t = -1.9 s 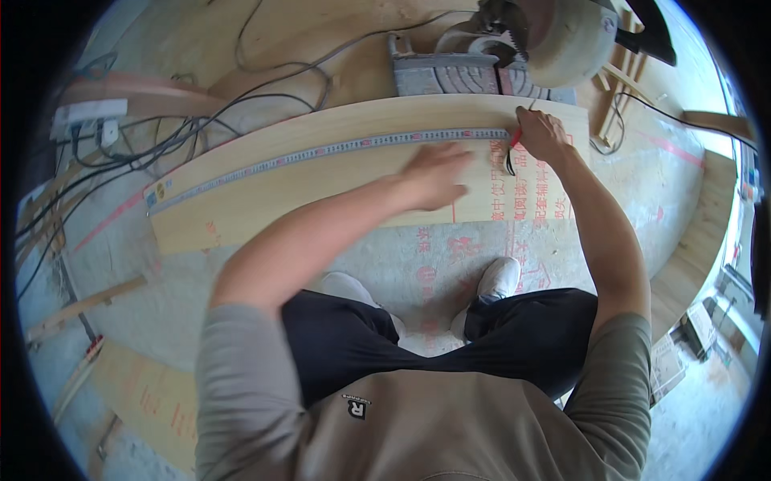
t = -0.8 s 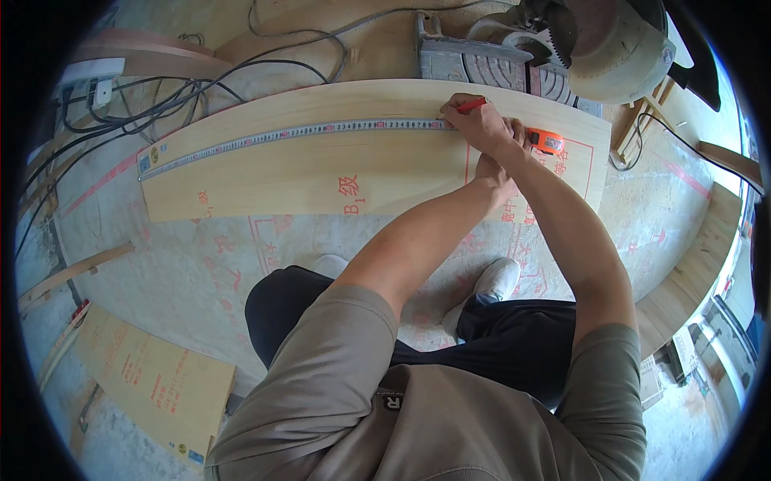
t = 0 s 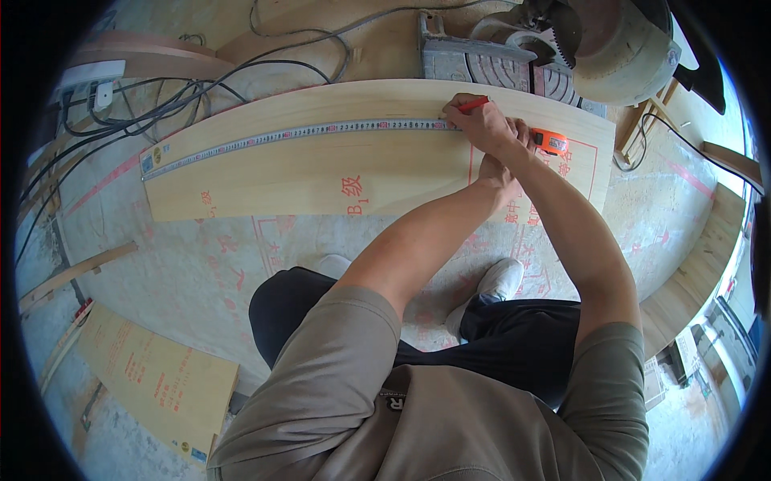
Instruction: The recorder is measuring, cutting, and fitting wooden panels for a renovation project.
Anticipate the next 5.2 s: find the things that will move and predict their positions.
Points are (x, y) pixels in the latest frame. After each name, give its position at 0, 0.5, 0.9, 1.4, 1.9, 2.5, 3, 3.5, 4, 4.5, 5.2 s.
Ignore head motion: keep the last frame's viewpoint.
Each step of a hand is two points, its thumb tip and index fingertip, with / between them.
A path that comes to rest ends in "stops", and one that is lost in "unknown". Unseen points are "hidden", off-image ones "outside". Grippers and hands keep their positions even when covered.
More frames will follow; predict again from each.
long plywood board with stickers: (358, 149) (358, 149) (358, 149) (358, 149) (358, 149) (394, 142) (434, 121) (447, 120) stops
orange tape measure: (551, 143) (551, 144) (562, 143) (528, 154) (563, 254) (570, 258) stops
red carpenter pencil: (473, 103) (475, 104) (511, 121) (542, 124) (582, 234) (591, 252) (569, 236) stops
miter saw head with black handle: (623, 48) (623, 48) (623, 48) (623, 48) (623, 48) (623, 48) (623, 48) (629, 49) (606, 77) (586, 92) (592, 96)
left hand: (522, 163)/(521, 130) (524, 165)/(524, 130) (523, 174)/(528, 145) (468, 141)/(476, 120) (419, 210)/(441, 188) (330, 90)/(308, 95) (416, 60)/(373, 72) (433, 59)/(392, 67) (439, 59)/(402, 61) (439, 60)/(407, 58) (440, 65)/(404, 65)
right hand: (448, 111)/(450, 114) (449, 108)/(452, 110) (492, 113)/(483, 99) (527, 159)/(521, 137) (555, 258)/(558, 245) (563, 260)/(569, 247) (607, 259)/(626, 235) unknown

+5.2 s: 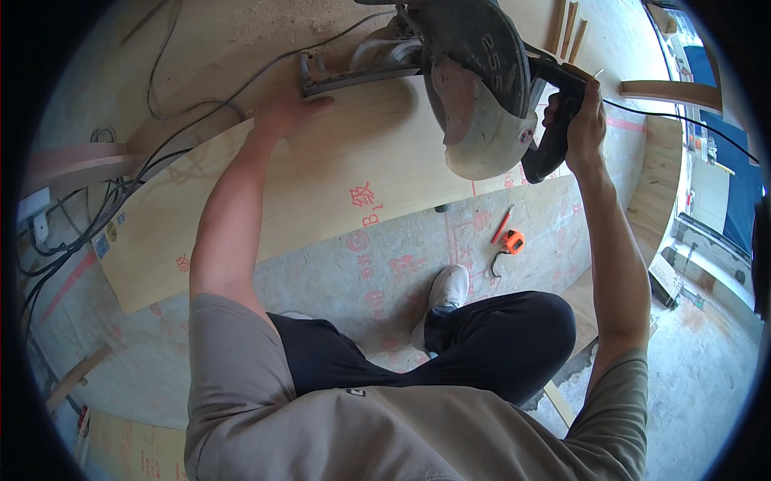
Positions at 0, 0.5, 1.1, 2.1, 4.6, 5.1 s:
long plywood board with stickers: (346, 159) (345, 159) (346, 159) (342, 160) (324, 159) (405, 221)
miter saw head with black handle: (484, 90) (482, 93) (479, 93) (492, 64) (443, 24) (443, 24)
left hand: (330, 104)/(298, 112) (330, 105)/(297, 109) (330, 103)/(300, 105) (332, 104)/(298, 106) (326, 231)/(357, 209) (309, 238)/(327, 211)
right hand: (598, 80)/(560, 69) (592, 87)/(558, 76) (588, 96)/(556, 81) (595, 26)/(566, 39) (637, 153)/(635, 154) (565, 197)/(548, 186)

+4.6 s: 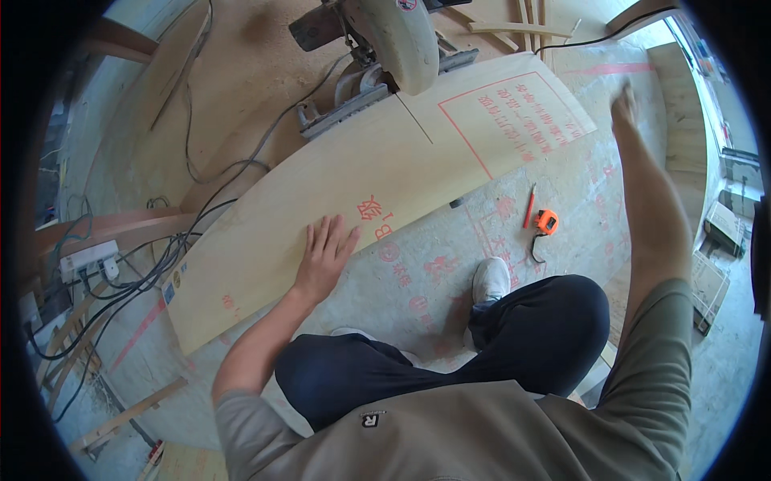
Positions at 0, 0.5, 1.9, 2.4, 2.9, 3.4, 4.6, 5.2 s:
long plywood board with stickers: (355, 180) (438, 221) (381, 179) (377, 180) (372, 183) stops
miter saw head with black handle: (398, 38) (398, 38) (448, 29) (459, 76) (460, 83) (458, 84) (451, 80) (448, 82)
left hand: (367, 241)/(388, 217) (333, 241)/(348, 218) (351, 139)/(332, 146) stops
right hand: (658, 91)/(660, 94) (608, 166)/(590, 160) outside (535, 6)/(511, 17) (537, 21)/(513, 28) stops

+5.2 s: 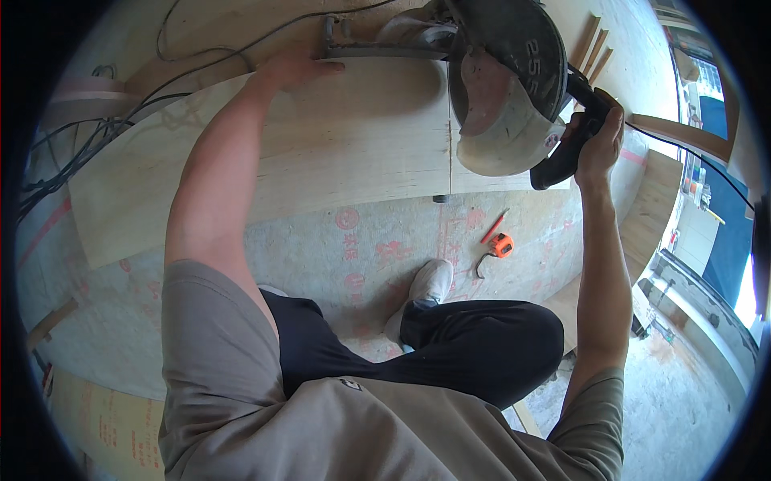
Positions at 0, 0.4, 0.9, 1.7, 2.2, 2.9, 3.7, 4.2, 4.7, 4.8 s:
long plywood board with stickers: (331, 135) (333, 136) (329, 136) (295, 139) (314, 124) (279, 117) (284, 97) (277, 94) (256, 117) (259, 121)
short plywood offcut: hidden hidden hidden (501, 181) (501, 181) (600, 314) (486, 442) (453, 420) (465, 428) (465, 428)
miter saw head with black handle: (508, 88) (510, 90) (505, 92) (517, 87) (528, 17) stops
left hand: (341, 71)/(311, 68) (342, 69)/(313, 68) (340, 70)/(314, 64) (343, 70)/(313, 65) (289, 87)/(270, 52) (257, 85)/(258, 49) (253, 81)/(259, 45) (244, 73)/(250, 40) (265, 75)/(269, 36) (260, 75)/(261, 35)
right hand: (621, 108)/(591, 91) (622, 108)/(591, 91) (614, 116)/(586, 100) (622, 100)/(592, 92) (602, 125)/(590, 117) (573, 308)/(580, 307) (473, 459)/(466, 459) (421, 427)/(419, 427) (434, 390)/(433, 396) (454, 351)/(453, 355)

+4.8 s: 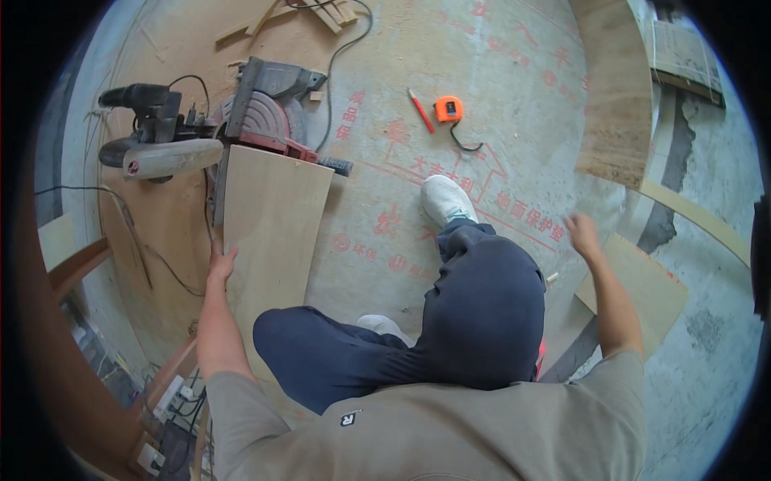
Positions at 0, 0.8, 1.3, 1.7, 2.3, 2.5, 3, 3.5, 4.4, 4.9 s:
long plywood board with stickers: (267, 256) (258, 261) (258, 355) outside hidden hidden hidden hidden hidden hidden
orange tape measure: (448, 109) (449, 111) (501, 129) (652, 249) outside outside outside (114, 467) hidden hidden
red carpenter pencil: (422, 112) (453, 78) (501, 110) (450, 260) outside hidden outside (101, 463) hidden hidden
left hand: (236, 249)/(214, 238) (258, 253)/(250, 247) (297, 324)/(292, 320) outside outside outside unknown
right hand: (564, 220)/(570, 222) (459, 95)/(448, 81) (492, 139)/(493, 126) (643, 267)/(643, 250) outside outside outside (120, 470)/(108, 463) unknown

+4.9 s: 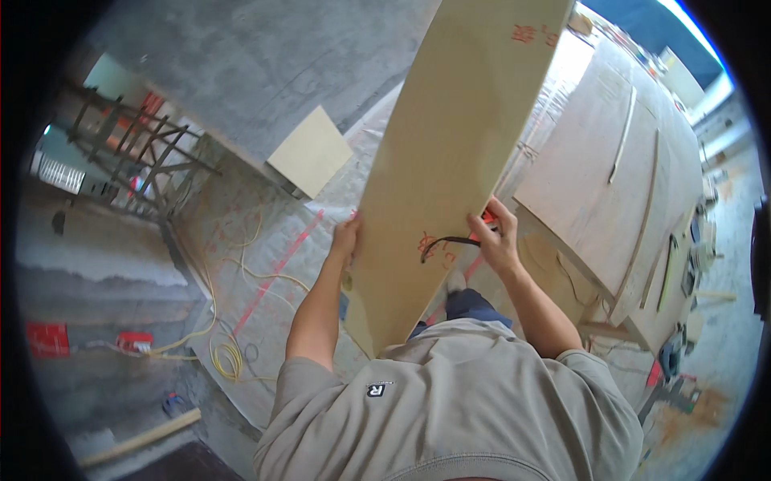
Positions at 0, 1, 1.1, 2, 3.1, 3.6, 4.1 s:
long plywood board with stickers: (440, 168) (540, 125) (557, 143) (574, 140) stops
orange tape measure: (488, 221) (562, 251) (554, 282) (529, 205) (477, 184) stops
red carpenter pencil: (558, 244) (579, 254) (570, 288) (549, 199) (563, 253) (572, 264) (569, 261)
left hand: (361, 212)/(369, 216) (513, 106)/(508, 109) (515, 124)/(512, 128) (520, 175)/(521, 171) (495, 192)/(489, 195) stops
right hand: (471, 213)/(471, 204) (575, 241)/(577, 244) (567, 267)/(569, 271) (521, 199)/(532, 199) (554, 238)/(553, 243) (560, 247)/(562, 254) (557, 244)/(559, 252)

